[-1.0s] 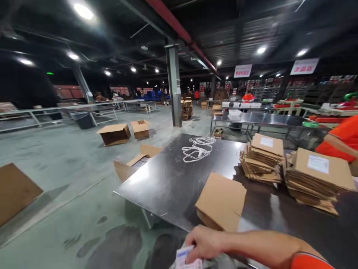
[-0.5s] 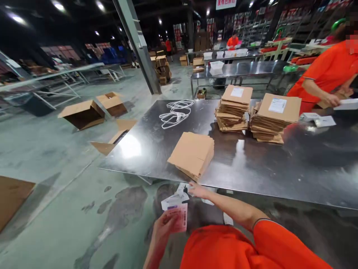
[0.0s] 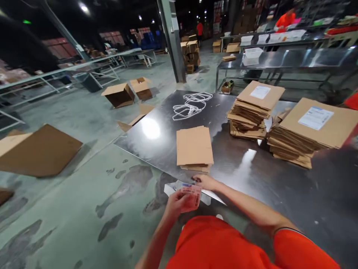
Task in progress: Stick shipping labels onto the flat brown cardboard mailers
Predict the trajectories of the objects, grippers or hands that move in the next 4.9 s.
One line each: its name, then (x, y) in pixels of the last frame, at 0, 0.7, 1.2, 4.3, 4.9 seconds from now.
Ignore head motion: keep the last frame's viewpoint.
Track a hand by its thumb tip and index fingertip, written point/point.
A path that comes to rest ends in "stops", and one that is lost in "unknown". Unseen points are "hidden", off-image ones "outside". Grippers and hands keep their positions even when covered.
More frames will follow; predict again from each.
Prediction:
strip of shipping labels: (190, 197) (199, 174) (192, 158) (205, 169) (204, 171)
left hand: (192, 193)/(192, 194) (199, 169)/(200, 174) (194, 165)/(195, 167) (206, 182)/(204, 169) unknown
right hand: (194, 184)/(191, 181) (199, 159)/(203, 161) (193, 135)/(193, 128) unknown

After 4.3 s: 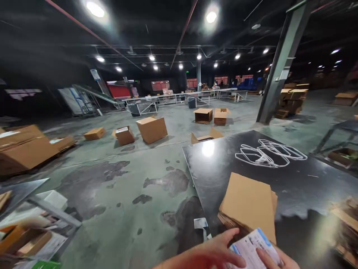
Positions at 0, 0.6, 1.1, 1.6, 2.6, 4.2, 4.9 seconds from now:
strip of shipping labels: (255, 253) (252, 254) (250, 255) (254, 238) (230, 234) (234, 194) (246, 231)
flat brown cardboard mailer: (248, 204) (248, 204) (248, 204) (248, 204) (248, 204) (295, 235) outside

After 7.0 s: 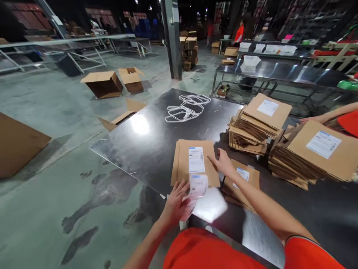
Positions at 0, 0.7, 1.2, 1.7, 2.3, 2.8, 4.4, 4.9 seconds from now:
strip of shipping labels: (196, 191) (208, 213) (196, 205) (192, 187) (191, 197) (196, 195) hidden (201, 195)
flat brown cardboard mailer: (197, 163) (241, 182) (241, 182) (241, 182) (241, 182) hidden hidden hidden
flat brown cardboard mailer: hidden (192, 161) (192, 161) (192, 161) (192, 161) hidden (239, 182) (239, 182)
left hand: (188, 198)/(194, 196) (208, 223)/(205, 211) (193, 192)/(189, 202) (191, 205)/(194, 204) (183, 199)/(186, 200) (199, 205)/(200, 206) unknown
right hand: (210, 154)/(215, 148) (214, 195)/(210, 186) (199, 186)/(201, 189) (192, 154)/(193, 145) (193, 161)/(191, 153) unknown

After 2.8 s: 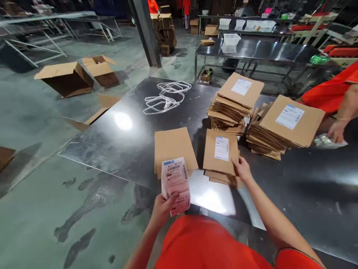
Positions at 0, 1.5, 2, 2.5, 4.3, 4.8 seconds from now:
strip of shipping labels: (176, 185) hidden (184, 184) (172, 190) hidden (180, 185)
flat brown cardboard mailer: (175, 149) (175, 149) (175, 149) (222, 157) (220, 162) (220, 162)

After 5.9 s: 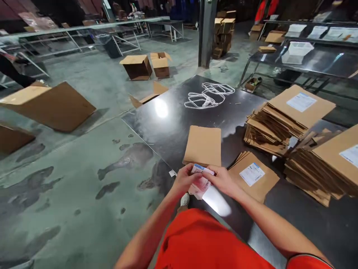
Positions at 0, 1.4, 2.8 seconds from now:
left hand: (202, 176)/(199, 171) (194, 189)/(195, 191) (205, 188)/(205, 188)
right hand: (203, 172)/(206, 177) (202, 139)/(204, 129) (228, 172)/(228, 160)

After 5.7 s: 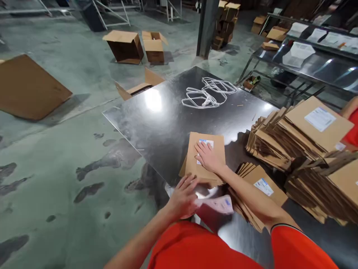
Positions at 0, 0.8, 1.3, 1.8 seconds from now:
strip of shipping labels: (213, 205) (199, 188) (203, 204) (200, 222)
flat brown cardboard mailer: (205, 156) (210, 156) (269, 201) (269, 201)
left hand: (194, 205)/(194, 205) (192, 189)/(196, 185) (198, 216)/(193, 217) (193, 217)/(193, 210)
right hand: (197, 157)/(196, 148) (227, 163)/(228, 164) (253, 208)/(261, 188) (204, 211)/(209, 219)

